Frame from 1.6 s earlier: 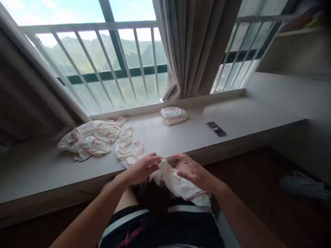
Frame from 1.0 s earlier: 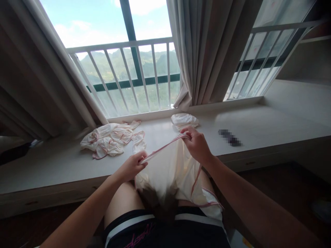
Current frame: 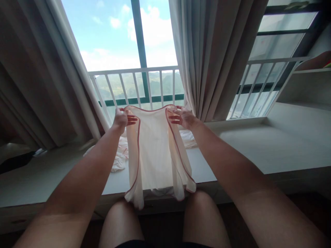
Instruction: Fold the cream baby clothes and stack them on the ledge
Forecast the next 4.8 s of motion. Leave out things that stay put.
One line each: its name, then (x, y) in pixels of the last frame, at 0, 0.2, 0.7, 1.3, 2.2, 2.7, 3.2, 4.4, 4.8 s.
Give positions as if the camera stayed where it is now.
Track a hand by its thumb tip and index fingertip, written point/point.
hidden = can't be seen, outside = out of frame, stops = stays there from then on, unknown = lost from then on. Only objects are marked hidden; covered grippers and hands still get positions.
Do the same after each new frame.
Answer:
cream baby top with pink trim: (155, 152) (157, 164) (158, 168) (158, 170) (161, 170) stops
left hand: (130, 110)/(130, 110) (143, 135)/(139, 128) (144, 188)/(143, 186) (143, 188)/(147, 193) (164, 199)/(164, 199) (161, 198)/(162, 200) (162, 200)/(162, 200) (165, 204)/(165, 203) (162, 201)/(164, 203)
right hand: (172, 109)/(173, 108) (170, 136)/(170, 135) (179, 181)/(178, 178) (182, 182)/(182, 180) (167, 199)/(165, 200) (163, 202)/(162, 199) (163, 202)/(163, 203) (164, 201)/(165, 201) (164, 200)/(165, 203)

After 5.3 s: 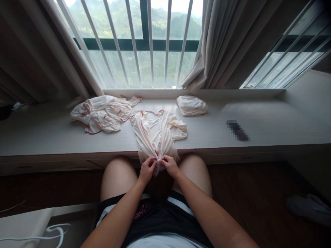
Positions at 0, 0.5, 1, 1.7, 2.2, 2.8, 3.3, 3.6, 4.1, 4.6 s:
left hand: (158, 162)/(159, 161) (158, 163)/(160, 160) (157, 161)/(158, 158) (158, 159)/(156, 156) (153, 155)/(151, 152) (147, 139)/(145, 137) stops
right hand: (159, 161)/(160, 163) (159, 162)/(160, 163) (158, 161)/(158, 161) (158, 158)/(158, 157) (161, 153)/(161, 154) (229, 124)/(239, 119) (230, 127)/(245, 120) stops

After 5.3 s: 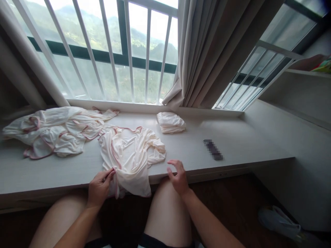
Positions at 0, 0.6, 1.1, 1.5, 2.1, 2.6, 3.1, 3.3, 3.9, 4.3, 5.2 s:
cream baby top with pink trim: (130, 156) (121, 164) (125, 160) (126, 160) (125, 162) (126, 162) (126, 161) (127, 161) stops
left hand: (114, 173)/(115, 169) (109, 197)/(113, 189) (115, 196)/(119, 189) (120, 194)/(123, 188) (118, 198)/(122, 190) (119, 197)/(123, 188) (119, 196)/(123, 188) (114, 193)/(118, 187) (114, 192)/(115, 195) (112, 193)/(111, 197) (121, 190)/(122, 186)
right hand: (170, 168)/(168, 164) (114, 195)/(113, 193) (119, 194)/(119, 192) (122, 192)/(123, 190) (119, 197)/(119, 195) (122, 194)/(121, 193) (119, 196)/(120, 193) (121, 193)/(121, 193) (123, 193)/(125, 191) (125, 192)/(127, 190) (131, 187)/(133, 178)

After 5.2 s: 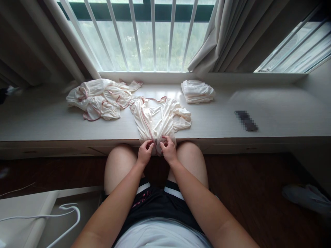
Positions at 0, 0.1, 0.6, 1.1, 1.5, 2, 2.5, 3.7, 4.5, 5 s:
right hand: (162, 143)/(162, 137) (161, 143)/(161, 137) (158, 144)/(159, 136) (157, 143)/(158, 143) (158, 143)/(158, 143) (159, 141)/(159, 143) (160, 142)/(159, 142) (158, 144)/(156, 143) (160, 143)/(162, 140) (158, 143)/(157, 139)

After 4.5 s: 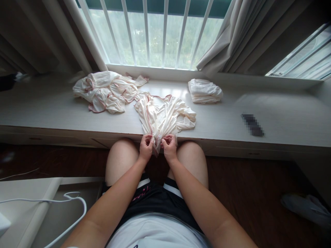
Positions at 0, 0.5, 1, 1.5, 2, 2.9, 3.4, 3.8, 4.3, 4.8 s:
right hand: (163, 139)/(165, 137) (161, 139)/(160, 135) (159, 138)/(159, 136) (160, 139)/(159, 136) (157, 141)/(155, 139) (159, 141)/(156, 138) (159, 141)/(157, 140) stops

